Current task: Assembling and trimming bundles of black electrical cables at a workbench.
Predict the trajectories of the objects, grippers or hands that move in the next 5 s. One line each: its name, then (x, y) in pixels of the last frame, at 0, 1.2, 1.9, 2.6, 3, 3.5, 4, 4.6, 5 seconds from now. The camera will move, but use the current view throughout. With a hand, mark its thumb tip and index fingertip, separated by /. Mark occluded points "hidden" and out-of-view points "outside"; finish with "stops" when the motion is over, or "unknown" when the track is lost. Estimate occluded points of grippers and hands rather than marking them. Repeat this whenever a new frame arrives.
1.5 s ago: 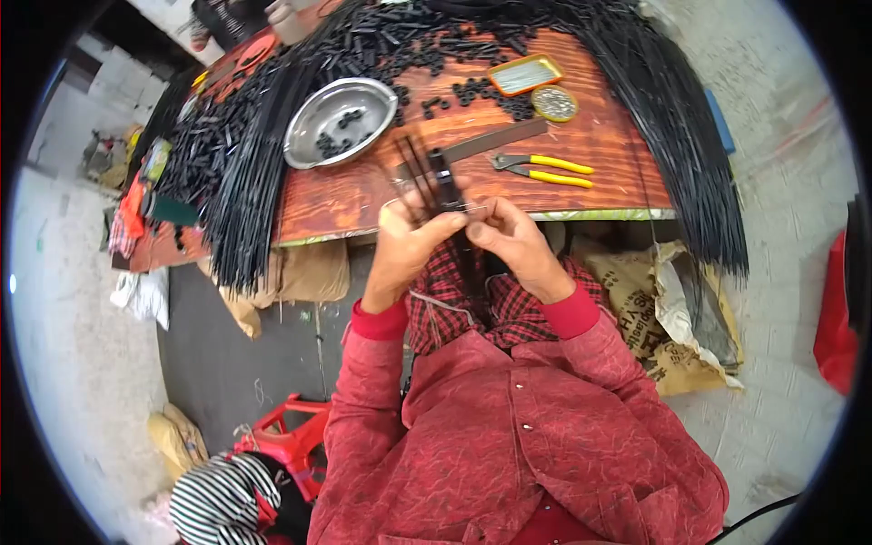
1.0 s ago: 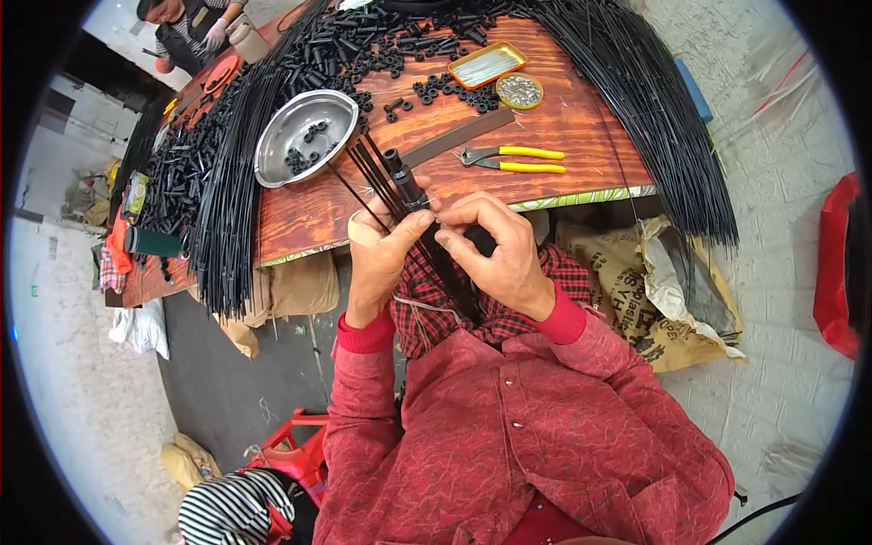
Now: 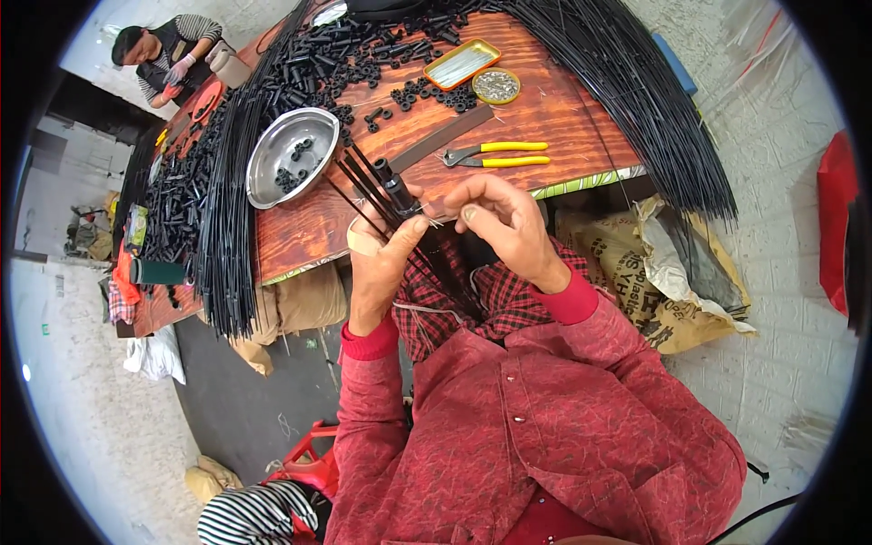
bundle of black ribs with plastic hub: (410, 213) (407, 221) (395, 228) (400, 227) (411, 223) (410, 222) (421, 219) (431, 261) (416, 257)
yellow-handled pliers: (492, 155) (492, 155) (492, 159) (502, 187) (495, 213) (492, 204) (505, 204) (518, 253) (502, 263)
left hand: (425, 220)/(416, 194) (424, 218)/(412, 199) (411, 229)/(397, 206) (414, 224)/(409, 194) (427, 225)/(423, 203) (425, 223)/(423, 203) (438, 224)/(433, 193) (457, 281)/(451, 235) (440, 271)/(437, 235)
right hand: (463, 211)/(451, 200) (429, 230)/(432, 215) (489, 168)/(496, 158) (495, 193)/(508, 218) (501, 237)/(518, 224) (499, 232)/(509, 198) (499, 229)/(538, 225) (514, 234)/(570, 275) (505, 275)/(540, 297)

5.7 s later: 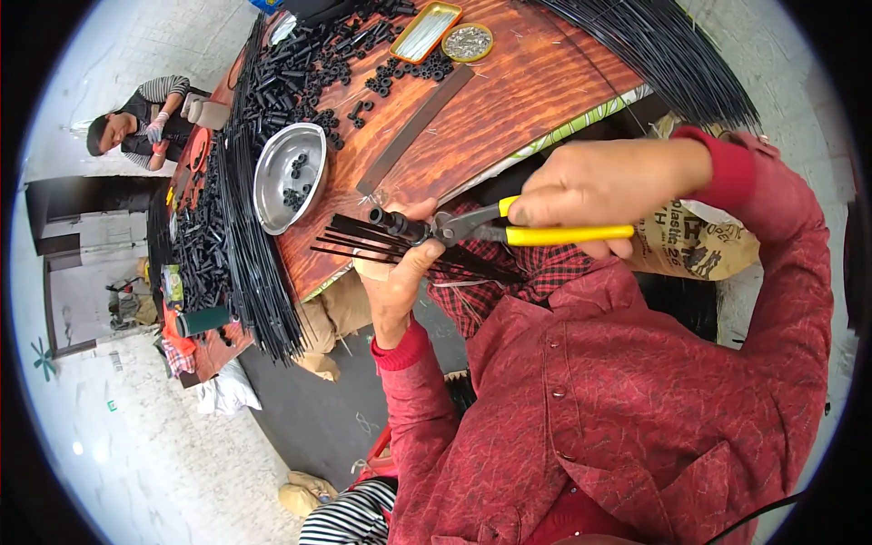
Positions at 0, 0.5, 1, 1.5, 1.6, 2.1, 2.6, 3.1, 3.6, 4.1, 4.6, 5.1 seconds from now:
bundle of black ribs with plastic hub: (418, 234) (422, 224) (411, 230) (415, 236) (414, 235) (412, 238) (409, 241) (404, 241) (394, 247) (380, 260) (382, 258) (389, 250)
yellow-handled pliers: (505, 222) (504, 193) (491, 201) (499, 218) (499, 222) (499, 226) (493, 222) (486, 224) (473, 236) (451, 248) (454, 256) (466, 244)
left hand: (443, 241)/(422, 203) (446, 233)/(423, 200) (434, 236)/(413, 207) (438, 242)/(418, 213) (438, 243)/(418, 214) (431, 246)/(407, 203) (432, 251)/(406, 213) (423, 251)/(400, 217) (410, 260)/(390, 227) (392, 271)/(376, 242) (395, 266)/(377, 238) (413, 262)/(384, 223)
right hand: (522, 221)/(543, 211) (550, 222)/(523, 165) (547, 226)/(525, 174) (542, 240)/(541, 208) (533, 246)/(547, 229) (533, 241)/(535, 243) (540, 236)/(524, 238) (529, 235)/(517, 245) (503, 243)/(499, 258) (474, 255)/(477, 272) (475, 261)/(490, 285) (491, 257)/(487, 258)

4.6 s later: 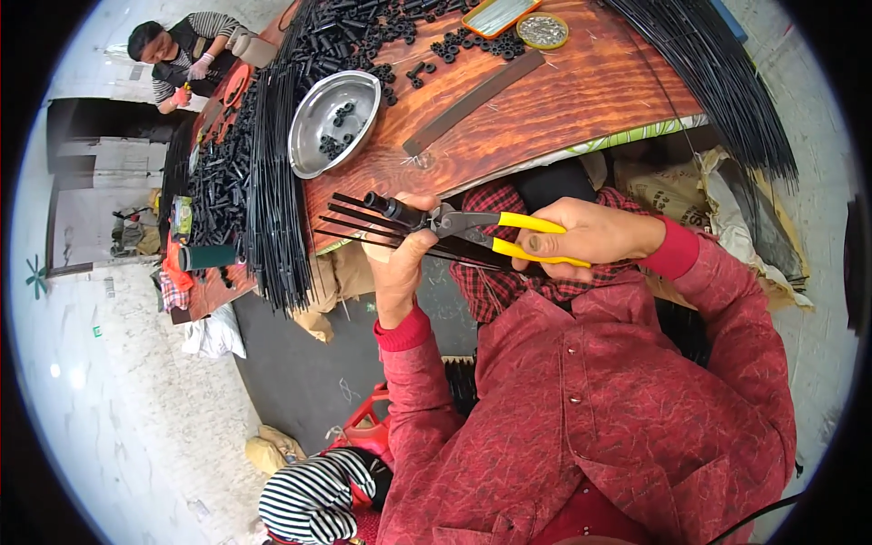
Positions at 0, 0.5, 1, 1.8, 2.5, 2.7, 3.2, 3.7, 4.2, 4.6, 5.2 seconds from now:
bundle of black ribs with plastic hub: (418, 221) (427, 215) (430, 217) (441, 203) (447, 205) (445, 205) (448, 201) (453, 202) (463, 208) (471, 211) (464, 212)
yellow-handled pliers: (497, 232) (512, 221) (540, 172) (475, 140) (477, 141) (479, 154) (531, 191) (534, 191) (547, 217) (556, 228) (544, 232)
left hand: (432, 232)/(416, 200) (451, 231)/(426, 186) (453, 232)/(428, 181) (463, 215)/(439, 179) (469, 216)/(448, 178) (467, 216)/(447, 178) (465, 211)/(450, 174) (473, 216)/(460, 182) (486, 228)/(477, 194) (490, 232)/(481, 192) (481, 234)/(475, 191)
right hand: (521, 240)/(526, 270) (540, 239)/(527, 242) (544, 223)/(533, 219) (477, 200)/(467, 146) (480, 195)/(475, 149) (481, 206)/(465, 165) (563, 211)/(546, 193) (573, 201)/(547, 180) (585, 250)/(579, 235) (589, 199)/(599, 264) (575, 199)/(574, 282)

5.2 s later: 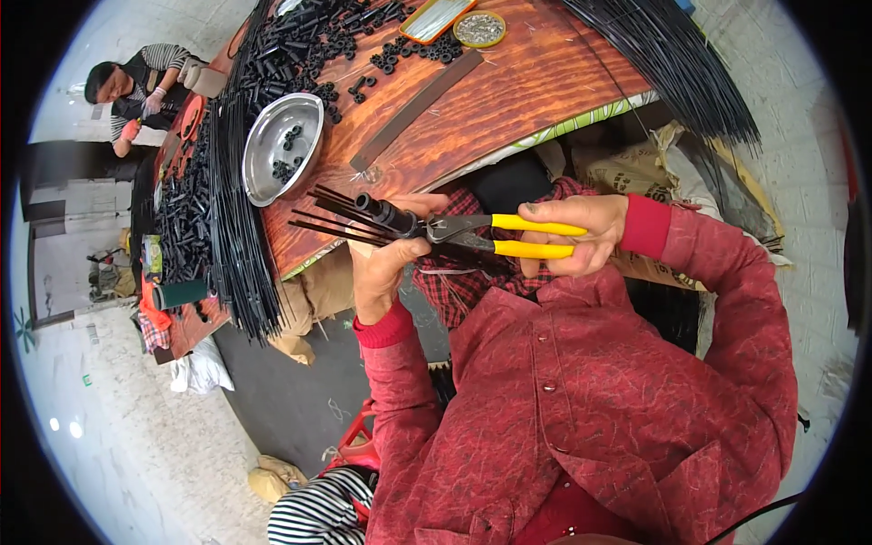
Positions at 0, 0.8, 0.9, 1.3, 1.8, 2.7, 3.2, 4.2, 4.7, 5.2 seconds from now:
bundle of black ribs with plastic hub: (410, 226) (410, 226) (409, 229) (404, 223) (398, 213) (385, 183) (378, 165) (384, 159) (415, 159) (409, 169)
yellow-handled pliers: (495, 234) (494, 222) (497, 232) (490, 225) (485, 203) (477, 136) (469, 32) (456, 58) (467, 107) (466, 155)
left hand: (428, 246)/(419, 203) (425, 244)/(416, 201) (429, 248)/(421, 203) (420, 241)/(409, 198) (385, 218)/(385, 183) (360, 181)/(372, 152) (355, 158)/(369, 139) (386, 154)/(385, 132) (438, 147)/(426, 129) (433, 149)/(424, 142)
right hand: (522, 197)/(532, 280) (522, 214)/(528, 247) (519, 201)/(530, 273) (519, 201)/(530, 260) (514, 221)/(514, 225) (494, 161)/(497, 152) (488, 37)/(494, 34) (442, 82)/(456, 87) (452, 139)/(457, 131) (475, 145)/(457, 137)

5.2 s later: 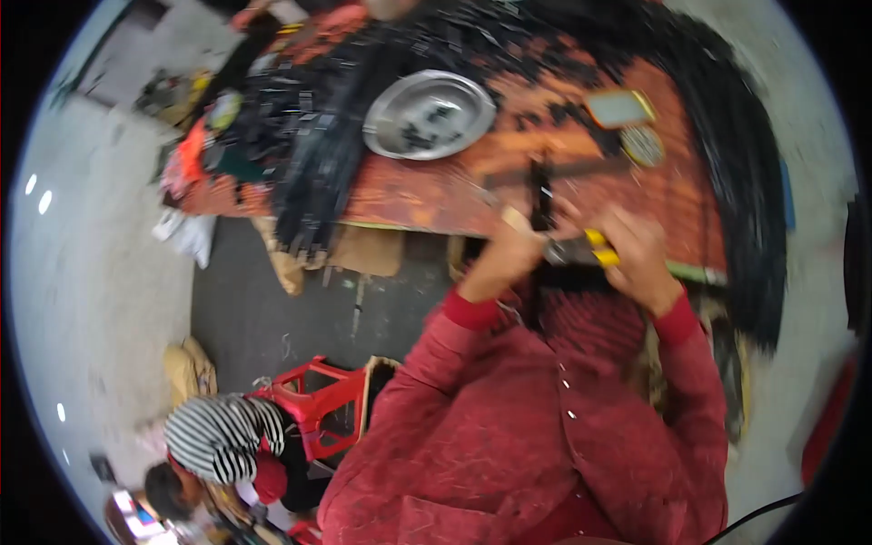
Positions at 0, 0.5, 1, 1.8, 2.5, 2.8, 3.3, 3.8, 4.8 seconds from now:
yellow-handled pliers: (593, 248) (605, 224) (583, 244) (599, 206) (600, 207) (597, 207) (602, 214) (602, 253) (602, 250)
left hand: (572, 225)/(566, 213) (573, 243)/(562, 209) (570, 237)/(563, 209) (565, 230)/(566, 203) (568, 232)/(565, 205) (567, 230)/(567, 204) (560, 230)/(567, 199) (551, 229)/(562, 208) (563, 224)/(569, 211)
right hand: (603, 246)/(597, 232) (584, 243)/(591, 233) (584, 246)/(590, 234) (575, 220)/(564, 206) (576, 217)/(567, 218) (573, 218)/(567, 218) (592, 228)/(578, 227) (600, 272)/(599, 274) (602, 273)/(605, 267)

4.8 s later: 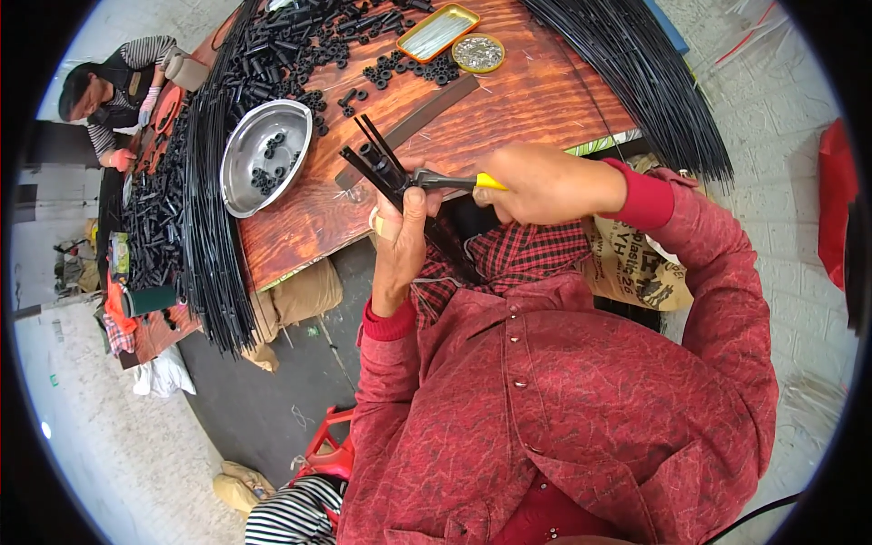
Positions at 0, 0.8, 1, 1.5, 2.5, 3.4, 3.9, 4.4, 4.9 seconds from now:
bundle of black ribs with plastic hub: (403, 189) (405, 196) (408, 194) (404, 199) (405, 195) (406, 206) (409, 205) (413, 212) (384, 218)
yellow-handled pliers: (477, 183) (482, 193) (480, 185) (471, 185) (464, 190) (478, 200) (488, 201) (493, 204) (450, 225)
left hand: (417, 184)/(421, 165) (413, 201)/(430, 180) (418, 194)/(428, 175) (382, 194)/(413, 168) (400, 196)/(421, 173) (386, 205)/(410, 170) (387, 206)/(419, 174) (414, 218)/(421, 183) (365, 218)/(389, 186)
right hand: (490, 205)/(492, 196) (484, 209)/(496, 220) (486, 206)/(507, 212) (476, 209)/(485, 205) (491, 199)/(495, 185) (462, 217)/(486, 228) (478, 219)/(498, 233) (480, 223)/(502, 238) (447, 243)/(470, 255)

